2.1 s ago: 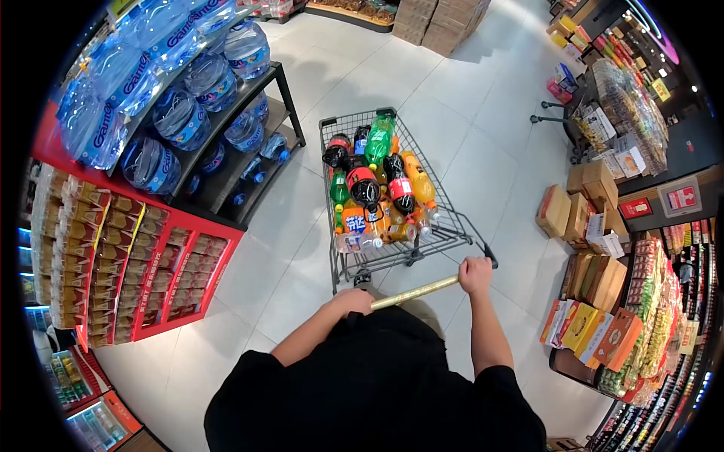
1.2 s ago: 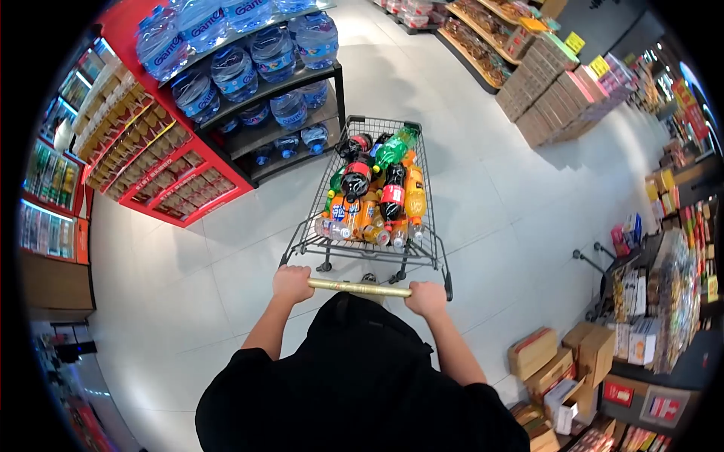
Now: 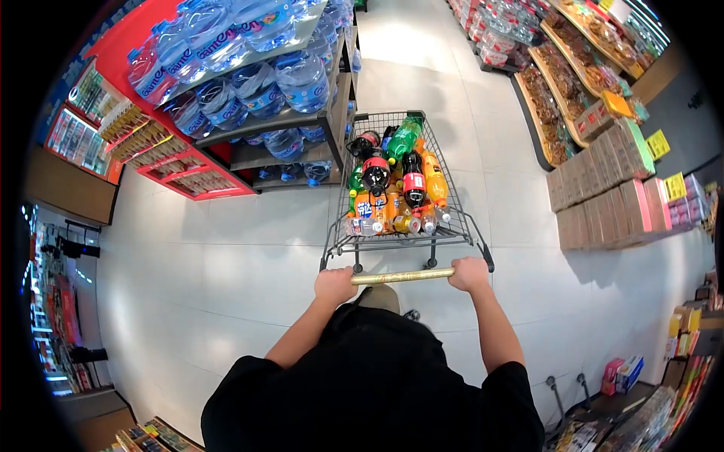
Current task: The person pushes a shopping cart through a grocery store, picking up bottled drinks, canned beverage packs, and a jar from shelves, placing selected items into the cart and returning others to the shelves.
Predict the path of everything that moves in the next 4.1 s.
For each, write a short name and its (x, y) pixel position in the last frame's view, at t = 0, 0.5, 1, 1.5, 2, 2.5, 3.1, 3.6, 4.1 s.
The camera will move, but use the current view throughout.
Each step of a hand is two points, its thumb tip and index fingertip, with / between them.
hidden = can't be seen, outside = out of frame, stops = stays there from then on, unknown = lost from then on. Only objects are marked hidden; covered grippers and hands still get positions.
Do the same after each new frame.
wire shopping cart: (398, 192) (408, 116) (429, 53) (447, 36) (439, 21) (431, 7) outside outside outside
left hand: (352, 280)/(346, 280) (367, 203)/(364, 201) (399, 114)/(396, 114) (422, 85)/(419, 83) (414, 60)/(413, 56) (398, 31)/(398, 31) (441, 20)/(437, 19) (423, 12)/(422, 15) (395, 5)/(394, 7)
right hand: (456, 274)/(457, 273) (466, 204)/(469, 205) (479, 123)/(481, 125) (487, 89)/(489, 91) (474, 66)/(476, 69) (449, 40)/(452, 42) (473, 23)/(473, 23) (456, 17)/(455, 18) (428, 7)/(429, 7)

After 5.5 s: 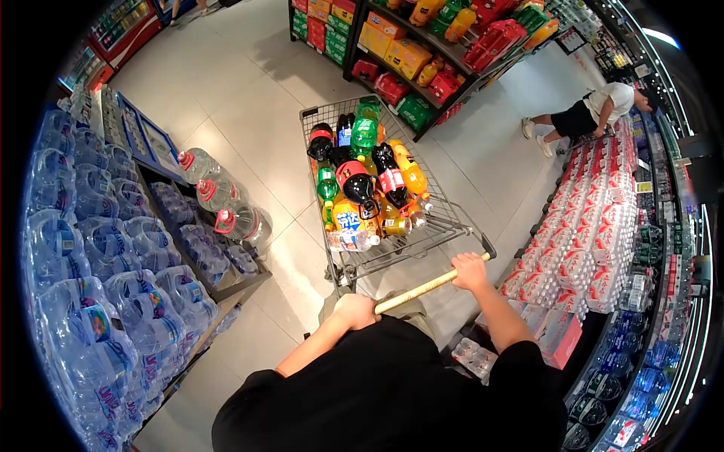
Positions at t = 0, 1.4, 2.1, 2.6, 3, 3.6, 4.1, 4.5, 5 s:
wire shopping cart: (376, 194) (338, 126) stops
red multipack of cola cans: (489, 47) (489, 47) (489, 47) (494, 49) (494, 45) (491, 68) (482, 86) (458, 99) (437, 113)
left hand: (379, 319)/(370, 315) (389, 195)/(387, 193) (497, 79)/(486, 62) (510, 57)/(485, 34) (508, 44)/(483, 26) (505, 48)/(476, 50) (496, 70)/(468, 83) (471, 79)/(446, 80) (441, 96)/(414, 102)
right hand: (456, 276)/(456, 268) (440, 142)/(436, 141) (481, 102)/(471, 102) (504, 92)/(499, 94) (500, 79)/(496, 80) (513, 45)/(492, 50) (492, 62)/(476, 66) (471, 70)/(451, 76) (454, 73)/(426, 77)

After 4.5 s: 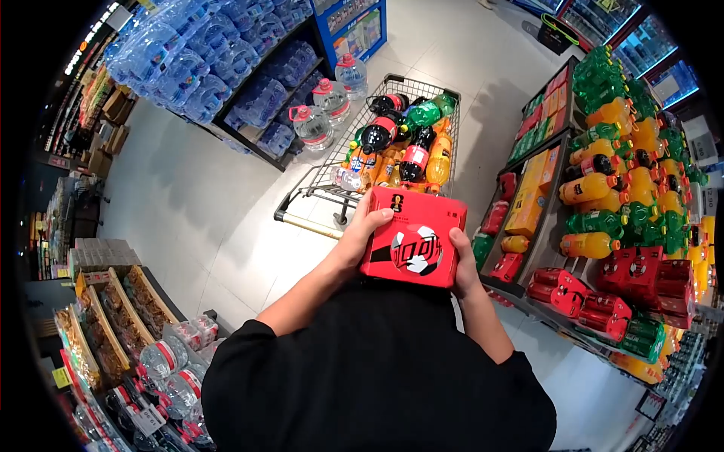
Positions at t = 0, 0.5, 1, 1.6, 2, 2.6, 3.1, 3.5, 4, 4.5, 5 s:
red multipack of cola cans: (414, 237) (337, 190) (217, 167) (242, 166) (232, 170) (352, 150) (383, 151) (397, 144) (397, 141) (380, 127) (312, 77)
left hand: (391, 212)/(394, 191) (316, 172)/(332, 163) (245, 174)/(301, 155) (278, 245)/(242, 154) (280, 239)/(244, 185) (377, 158)/(369, 139) (394, 167)/(388, 157) (393, 161)/(387, 160) (385, 158)/(374, 156) (312, 210)/(308, 213) (314, 198)/(306, 208)
right hand: (453, 230)/(439, 212) (380, 182)/(387, 166) (258, 254)/(250, 176) (305, 246)/(329, 167) (317, 258)/(360, 194) (405, 174)/(409, 171) (407, 172)/(415, 167) (409, 158)/(420, 168) (408, 161)/(425, 169) (401, 174)/(421, 174) (414, 235)/(421, 233)

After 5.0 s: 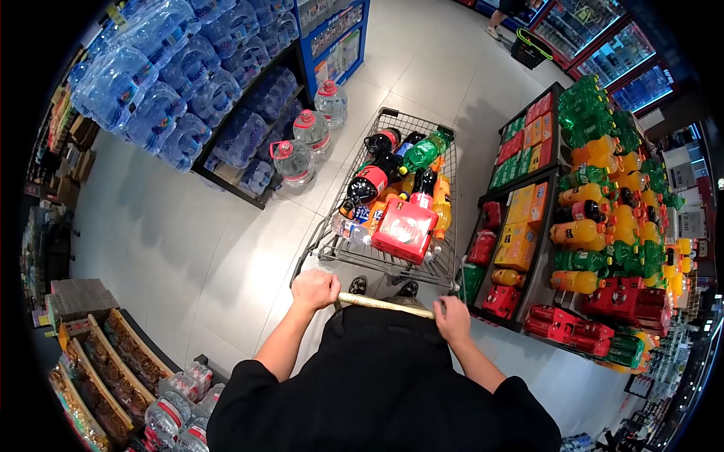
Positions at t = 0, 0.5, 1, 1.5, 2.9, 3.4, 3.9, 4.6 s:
wire shopping cart: (390, 201) (398, 181) (408, 150) (428, 118) (457, 46) (466, 34) (471, 26) (479, 20)
left hand: (334, 276)/(327, 286) (342, 246)/(333, 254) (345, 193)/(335, 200) (361, 149)/(352, 157) (426, 46)/(419, 50) (441, 34)/(427, 38) (449, 22)/(437, 25) (453, 11)/(442, 12)
right hand: (436, 304)/(441, 300) (445, 272)/(448, 282) (445, 230)/(447, 243) (458, 188)/(459, 202) (488, 82)/(490, 94) (492, 62)/(493, 72) (495, 51)/(496, 59) (494, 35)/(494, 42)

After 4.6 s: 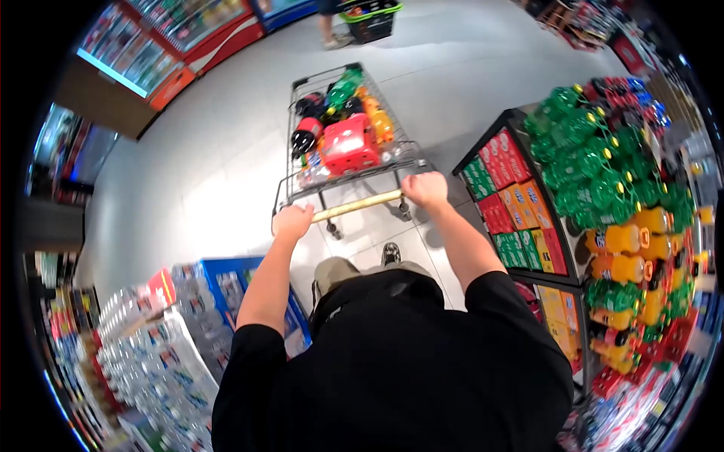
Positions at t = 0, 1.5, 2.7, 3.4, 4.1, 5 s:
wire shopping cart: (342, 138) (319, 145) (380, 112) (424, 96) (470, 93) (480, 92)
left hand: (311, 206)/(301, 220) (209, 152)/(208, 147) (278, 92)/(273, 95) (346, 56)/(340, 57) (411, 43)/(401, 40) (436, 45)/(422, 44)
right hand: (408, 178)/(417, 191) (246, 229)/(255, 234) (324, 165)/(326, 165) (396, 110)/(397, 111) (454, 99)/(456, 103) (484, 100)/(484, 103)

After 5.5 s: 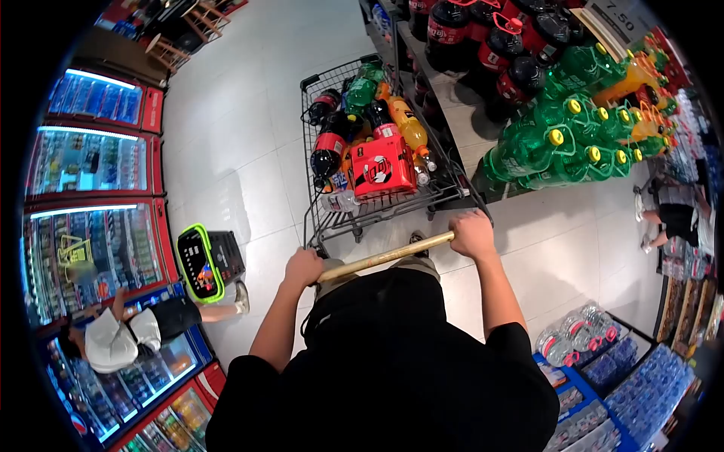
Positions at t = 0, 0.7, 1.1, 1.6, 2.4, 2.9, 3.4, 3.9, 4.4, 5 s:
large cola bottle with black cap and red label: (328, 151) (328, 151) (328, 151) (333, 162) (317, 113) (288, 113) (268, 101) (277, 80) (306, 112) (479, 104)
left hand: (318, 257)/(314, 261) (289, 224)/(295, 206) (303, 156)/(330, 145) (308, 156)/(341, 151) (262, 86)/(306, 84) (268, 59)/(278, 84) (218, 25)/(252, 45) (202, 81)/(254, 44) (243, 92)/(303, 60) (445, 90)/(470, 67)
right hand: (457, 236)/(456, 232) (356, 257)/(377, 258) (352, 260)/(369, 262) (356, 269)/(355, 279) (288, 141)/(303, 129) (227, 128)/(249, 118) (206, 111)/(247, 85) (213, 98)/(268, 87) (250, 99)/(296, 94) (444, 96)/(479, 113)

